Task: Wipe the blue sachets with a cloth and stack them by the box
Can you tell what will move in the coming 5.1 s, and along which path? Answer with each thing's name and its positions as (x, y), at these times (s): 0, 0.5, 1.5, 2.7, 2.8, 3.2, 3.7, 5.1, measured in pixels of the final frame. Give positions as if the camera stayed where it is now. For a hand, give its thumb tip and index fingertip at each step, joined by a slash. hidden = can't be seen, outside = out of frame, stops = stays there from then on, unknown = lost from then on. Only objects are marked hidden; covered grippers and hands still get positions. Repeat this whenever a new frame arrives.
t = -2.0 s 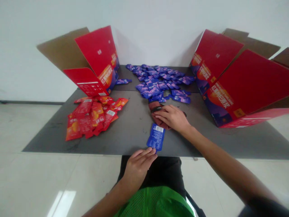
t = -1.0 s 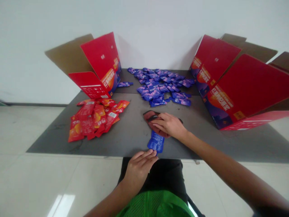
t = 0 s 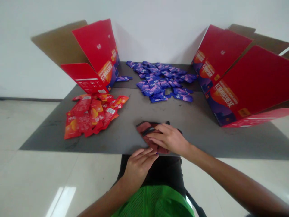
reddish-brown cloth with black trim: (153, 136) (182, 119) (201, 132) (161, 124) (167, 115) (161, 123) (159, 128) (164, 114)
blue sachet: (157, 153) (159, 137) (164, 132) (160, 140) (161, 137) (160, 140) (159, 143) (161, 136)
left hand: (154, 159)/(159, 157) (162, 158)/(163, 146) (161, 120)/(159, 118) (162, 157)/(166, 151) stops
right hand: (151, 140)/(147, 136) (182, 119)/(179, 112) (203, 130)/(201, 124) (160, 128)/(156, 124) (164, 119)/(160, 116) (159, 127)/(157, 123) (158, 133)/(154, 129) (161, 116)/(159, 114)

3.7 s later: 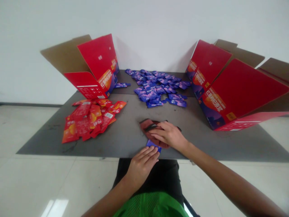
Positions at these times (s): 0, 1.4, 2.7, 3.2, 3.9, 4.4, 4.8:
reddish-brown cloth with black trim: (154, 132) (159, 118) (195, 137) (206, 142) (204, 141) (200, 137) (197, 137)
blue sachet: (154, 146) (157, 139) (158, 139) (180, 122) (200, 115) stops
left hand: (157, 159)/(160, 155) (158, 159)/(161, 153) (162, 136)/(157, 125) (184, 114)/(181, 112) (182, 107)/(182, 101) (181, 109)/(181, 102) (182, 109)/(179, 103)
right hand: (153, 136)/(150, 133) (157, 120)/(154, 118) (196, 138)/(195, 132) (206, 144)/(206, 140) (204, 145)/(203, 141) (202, 142)/(199, 137) (200, 141)/(197, 135)

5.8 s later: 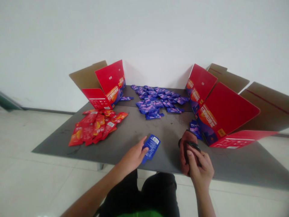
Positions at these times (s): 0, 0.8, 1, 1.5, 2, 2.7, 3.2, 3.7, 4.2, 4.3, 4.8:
reddish-brown cloth with black trim: (188, 151) (144, 154) (153, 135) (150, 139) (146, 143) (155, 128) (153, 131) (151, 134) (149, 136) (154, 127) (153, 130)
blue sachet: (150, 148) (153, 141) (149, 151) (148, 153) (146, 157) (149, 147) (149, 148) (149, 150) (148, 151) (149, 147) (149, 148)
left hand: (147, 148)/(147, 137) (143, 178)/(150, 171) (144, 176)/(151, 170) (143, 173)/(149, 171) (143, 173)/(149, 171) stops
right hand: (189, 153)/(189, 147) (143, 156)/(140, 152) (151, 138)/(150, 135) (148, 143)/(146, 140) (145, 148)/(143, 144) (152, 132)/(150, 130) (151, 134)/(149, 132) (149, 137)/(148, 134) (147, 139)/(146, 137) (150, 131)/(149, 130) (151, 134)/(150, 132)

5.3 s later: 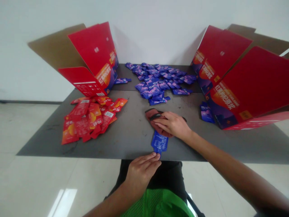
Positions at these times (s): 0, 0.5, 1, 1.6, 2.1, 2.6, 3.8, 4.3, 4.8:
reddish-brown cloth with black trim: (159, 122) (156, 130) (194, 124) (207, 136) (221, 148) (224, 149) (217, 144) (215, 144) (214, 144)
blue sachet: (160, 142) (159, 146) (161, 137) (164, 145) (210, 104) (207, 107) (207, 112) stops
left hand: (158, 165)/(162, 163) (158, 166)/(162, 164) (167, 158)/(166, 145) (162, 161)/(167, 156) (206, 96)/(194, 102) (209, 101)/(201, 103) (169, 100)/(167, 99) (159, 106)/(157, 103) (163, 106)/(160, 100)
right hand: (157, 125)/(155, 123) (156, 134)/(152, 131) (195, 126)/(192, 119) (208, 134)/(205, 127) (223, 150)/(223, 144) (226, 151)/(226, 145) (219, 151)/(217, 144) unknown

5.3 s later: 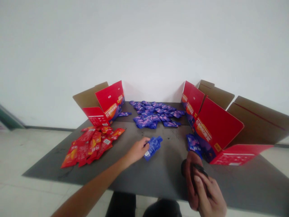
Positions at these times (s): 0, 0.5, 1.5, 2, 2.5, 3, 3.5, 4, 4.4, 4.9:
reddish-brown cloth with black trim: (193, 177) (193, 176) (149, 154) (147, 155) (145, 158) (142, 166) (140, 169) (141, 172) (148, 154) (146, 155)
blue sachet: (153, 147) (150, 171) (146, 176) (146, 176) (146, 179) (155, 155) (154, 156) (154, 157) (146, 176) (146, 177)
left hand: (149, 145)/(151, 142) (144, 184)/(146, 165) (139, 195)/(146, 190) (139, 194)/(145, 190) stops
right hand: (195, 180)/(195, 172) (194, 177)/(194, 171) (148, 159)/(146, 153) (147, 160)/(145, 154) (146, 162)/(143, 157) (144, 168)/(141, 162) (141, 169)/(139, 164) (143, 170)/(140, 165) (147, 160)/(145, 155) (145, 160)/(143, 156)

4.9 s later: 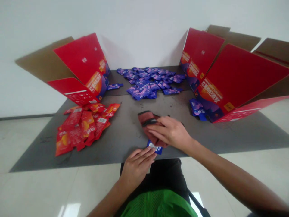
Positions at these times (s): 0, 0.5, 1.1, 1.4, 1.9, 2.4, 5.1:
reddish-brown cloth with black trim: (153, 127) (157, 118) (158, 116) (154, 133) (185, 125) (195, 138) (198, 140)
blue sachet: (155, 146) (156, 142) (156, 141) (155, 148) (158, 139) (158, 140) (201, 105)
left hand: (152, 160)/(157, 156) (152, 160)/(157, 156) (152, 160)/(157, 155) (151, 160)/(157, 157) (159, 143)/(158, 136) (164, 134)/(158, 123) (193, 109)/(189, 115)
right hand: (153, 132)/(149, 128) (156, 123)/(152, 120) (156, 122)/(153, 119) (151, 137)/(148, 133) (185, 127)/(182, 120) (196, 138)/(193, 132) (200, 144)/(197, 139)

